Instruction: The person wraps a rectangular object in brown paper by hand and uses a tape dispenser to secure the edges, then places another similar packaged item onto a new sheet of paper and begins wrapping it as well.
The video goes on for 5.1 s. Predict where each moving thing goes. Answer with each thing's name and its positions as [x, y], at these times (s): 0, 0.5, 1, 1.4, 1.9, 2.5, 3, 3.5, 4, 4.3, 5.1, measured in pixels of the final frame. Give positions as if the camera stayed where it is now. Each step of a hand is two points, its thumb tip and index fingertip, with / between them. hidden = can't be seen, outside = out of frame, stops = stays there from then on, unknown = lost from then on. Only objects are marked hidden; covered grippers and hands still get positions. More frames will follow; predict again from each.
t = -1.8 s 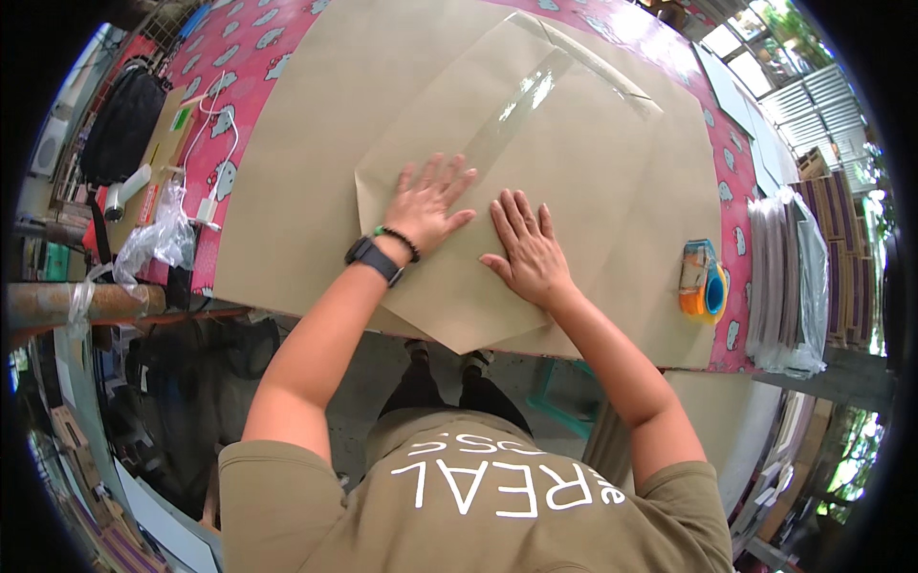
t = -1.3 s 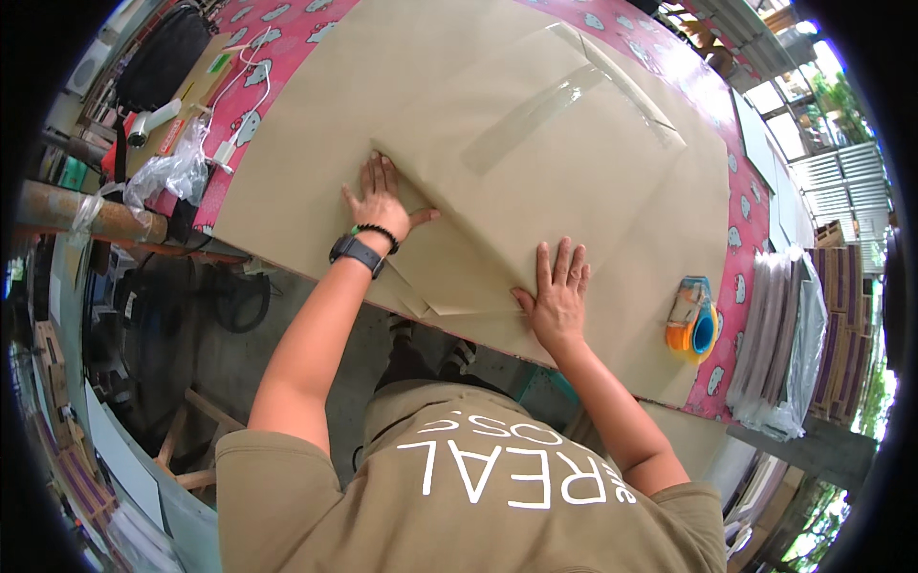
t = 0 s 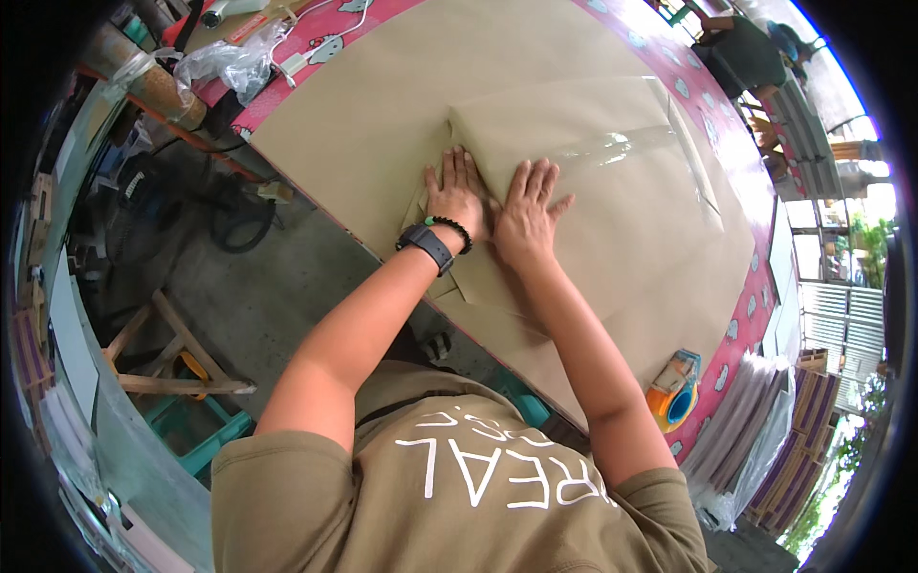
brown paper-wrapped parcel: [584, 193] [588, 192] [581, 189] [587, 194] [607, 188] [610, 197] [613, 217] [610, 206] [599, 216] [606, 204] [600, 207]
blue tape dispenser with yellow roll: [673, 393] [673, 393] [673, 393] [673, 393] [673, 393] [673, 393] [673, 393] [673, 393] [673, 393] [677, 389] [578, 133]
left hand: [493, 223]/[464, 153] [513, 243]/[480, 162] [504, 224]/[475, 161] [443, 208]/[457, 204] [482, 174]/[491, 177] [515, 161]/[501, 137] [491, 202]/[500, 223] [514, 211]/[485, 172] [552, 238]/[514, 151] [561, 225]/[524, 148] [538, 183]/[514, 141]
right hand: [497, 198]/[532, 164] [460, 93]/[472, 68] [484, 319]/[500, 279] [482, 284]/[509, 262] [532, 314]/[528, 296] [550, 263]/[569, 279] [558, 230]/[560, 244] [560, 230]/[560, 241] [676, 341]/[689, 335] [657, 387]/[682, 386] [558, 86]/[562, 74]

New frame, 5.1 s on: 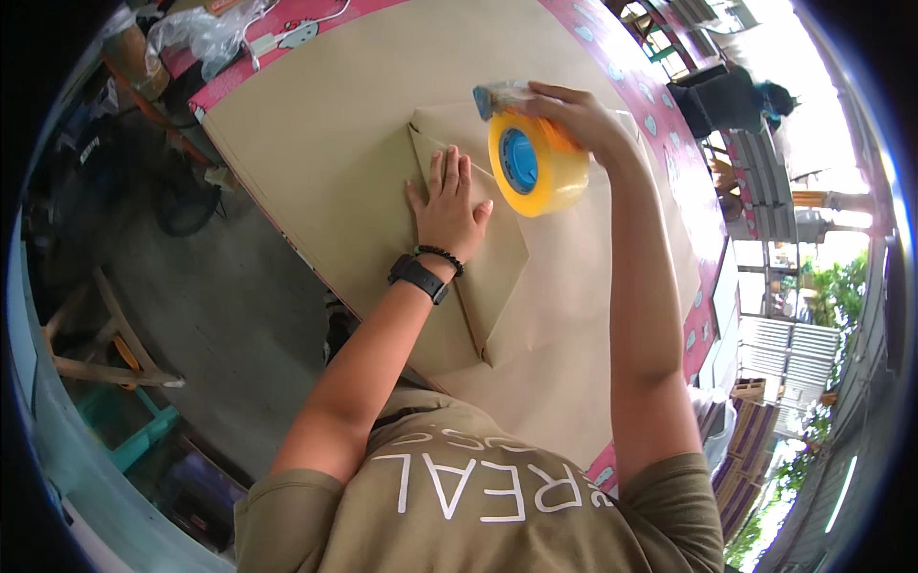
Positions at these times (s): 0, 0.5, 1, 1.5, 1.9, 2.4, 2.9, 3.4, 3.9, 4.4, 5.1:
brown paper-wrapped parcel: [545, 232] [514, 250] [504, 233] [535, 213] [531, 181] [533, 208] [575, 224] [596, 234] [600, 241] hidden outside
blue tape dispenser with yellow roll: [534, 155] [538, 190] [581, 374] [600, 378] [560, 259] [527, 141] [586, 380] [619, 423] stops
left hand: [484, 201]/[465, 155] [480, 191]/[470, 155] [484, 187]/[471, 150] [513, 377]/[528, 353] [451, 176]/[418, 135] [442, 157]/[410, 119] [512, 332]/[529, 289] [464, 145]/[476, 114] [462, 98]/[476, 112] unknown
right hand: [522, 103]/[527, 92] [514, 148]/[530, 155] [553, 341]/[565, 331] [598, 374]/[604, 310] [554, 279]/[612, 242] [523, 158]/[578, 119] [566, 391]/[625, 367] [574, 395]/[600, 390] [544, 338]/[559, 334] outside outside/[587, 558]

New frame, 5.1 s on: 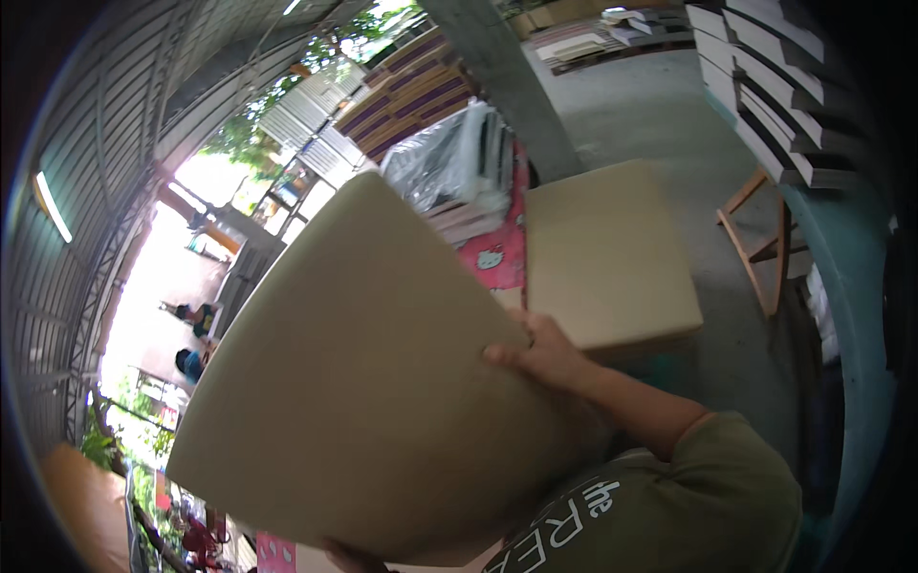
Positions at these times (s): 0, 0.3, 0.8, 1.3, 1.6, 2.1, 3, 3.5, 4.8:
brown paper-wrapped parcel: [376, 390] [563, 71] [572, 186] [497, 192] [389, 397] stops
dark boards in clear plastic wrap: [438, 160] [438, 160] [438, 160] [438, 160] [429, 175] [430, 180] [547, 275] [469, 260] [307, 494]
left hand: [327, 516]/[335, 496] [412, 270]/[422, 276] [541, 276]/[520, 268] [540, 336]/[520, 323] [468, 392]/[459, 385] [428, 372]/[419, 364] [457, 245]/[457, 253] [384, 289]/[375, 294] outside
right hand: [484, 354]/[484, 329] [628, 180]/[636, 188] [658, 207]/[673, 216] [543, 196]/[547, 196] [453, 183]/[456, 194] [472, 177]/[475, 182] [637, 187]/[646, 192] [525, 165]/[526, 155] [370, 451]/[351, 418]

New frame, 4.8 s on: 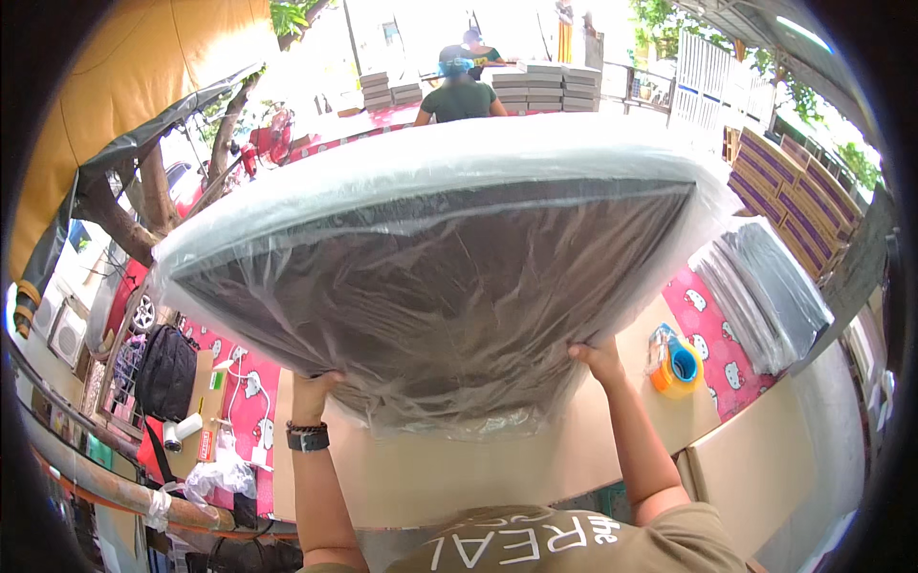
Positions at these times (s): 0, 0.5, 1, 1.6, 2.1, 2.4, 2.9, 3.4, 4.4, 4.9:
blue tape dispenser with yellow roll: [673, 362] [673, 362] [673, 362] [673, 362] [673, 362] [673, 362] [697, 350] [702, 347] [713, 341] [713, 341]
dark boards in clear plastic wrap: [452, 279] [436, 287] [441, 290] [449, 322] [455, 332] [466, 318] [469, 320] [449, 322] [446, 333] [415, 292]
left hand: [345, 377]/[321, 339] [260, 351]/[270, 321] [281, 378]/[274, 343] [475, 446]/[482, 444] [333, 320]/[303, 273] [325, 298]/[308, 262] [298, 290]/[301, 270] [308, 283]/[313, 260] [319, 376]/[274, 352] [260, 310]/[222, 254]
right hand: [563, 352]/[577, 307] [617, 259]/[603, 224] [581, 285]/[585, 242] [417, 332]/[428, 261] [451, 339]/[428, 272] [697, 290]/[706, 244] [688, 371]/[694, 354] [587, 264]/[589, 172] [579, 329]/[596, 270] [624, 308]/[640, 250]

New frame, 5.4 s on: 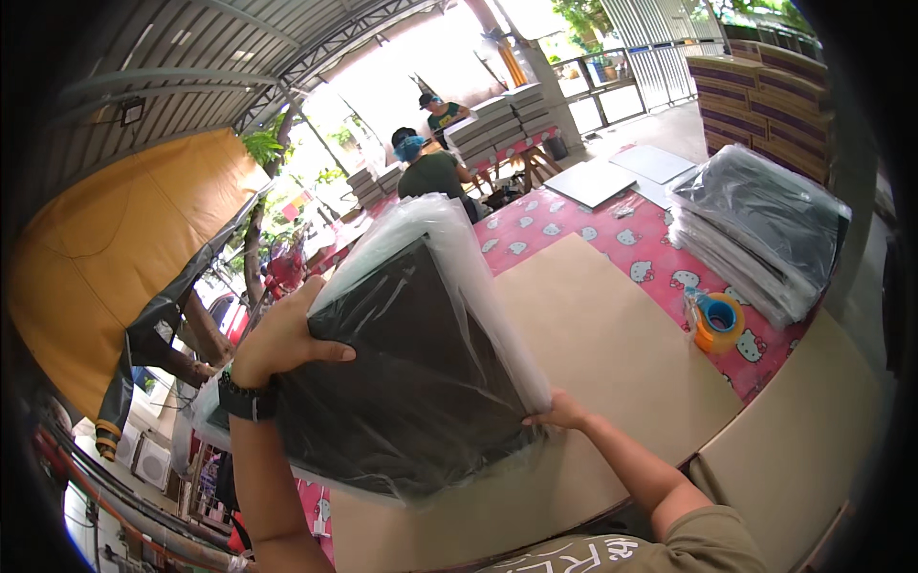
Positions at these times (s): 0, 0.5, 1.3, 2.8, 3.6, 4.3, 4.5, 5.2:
dark boards in clear plastic wrap: [394, 365] [373, 365] [421, 354] [473, 435] [482, 413] [482, 408] [480, 408] [462, 409]
large brown paper sheet: [552, 401] [552, 401] [552, 401] [552, 401] [508, 417] [494, 416] [495, 421] [430, 433]
left hand: [348, 357]/[333, 292] [320, 455]/[254, 447] [412, 485]/[398, 468] [425, 485]/[420, 509] [422, 453]/[420, 477] [426, 445]/[426, 465] [429, 443]/[428, 465] [421, 441]/[419, 459]
right hand: [525, 425]/[530, 390] [517, 414]/[524, 364] [561, 416]/[556, 386] [538, 421]/[561, 428] [692, 331]/[701, 313] [671, 299]/[668, 288] [660, 286]/[660, 283] [514, 380]/[531, 373]

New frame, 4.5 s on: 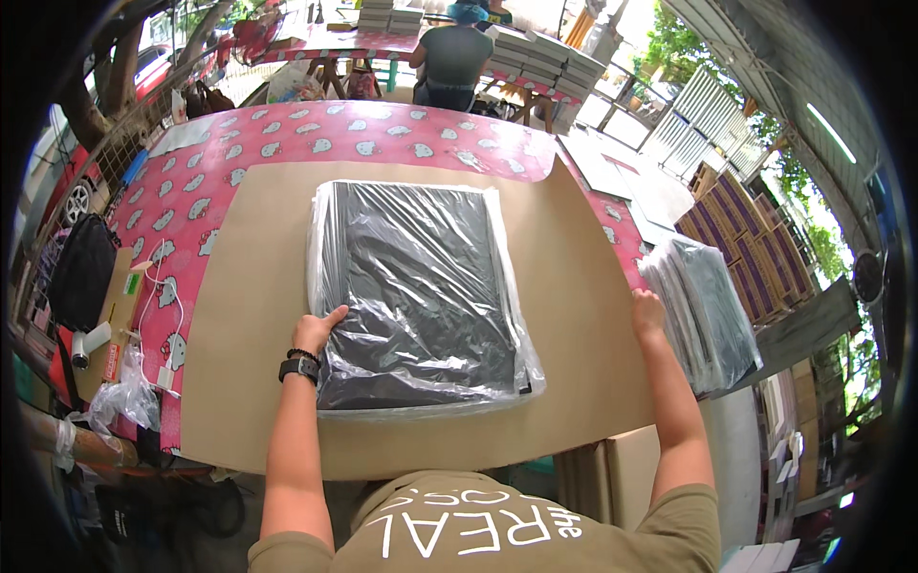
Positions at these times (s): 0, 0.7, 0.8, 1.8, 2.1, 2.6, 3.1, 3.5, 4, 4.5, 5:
dark boards in clear plastic wrap: [420, 294] [407, 286] [402, 286] [318, 293] [320, 286] [312, 281] [314, 280] [309, 281] [309, 284] [310, 279] [316, 300]
large brown paper sheet: [423, 315] [403, 306] [421, 300] [346, 308] [365, 308] [368, 302] [368, 304] [376, 309] [374, 299] [357, 290] [364, 325]
left hand: [346, 308]/[321, 331] [342, 302]/[316, 321] [345, 304]/[319, 322] [321, 264]/[288, 263] [340, 289]/[299, 269] [328, 291]/[305, 271] [328, 292]/[305, 270] [324, 287]/[305, 269] [327, 290]/[306, 270] [326, 295]/[305, 275] [258, 297]/[236, 286]
right hand: [639, 296]/[638, 293] [503, 291]/[516, 292] [448, 296]/[464, 300] [325, 341]/[336, 345] [379, 322]/[378, 323] [491, 299]/[496, 310] [481, 216]/[489, 228] [515, 367]/[516, 383] [452, 257]/[473, 233] [446, 222]/[462, 203] [466, 317]/[485, 288]

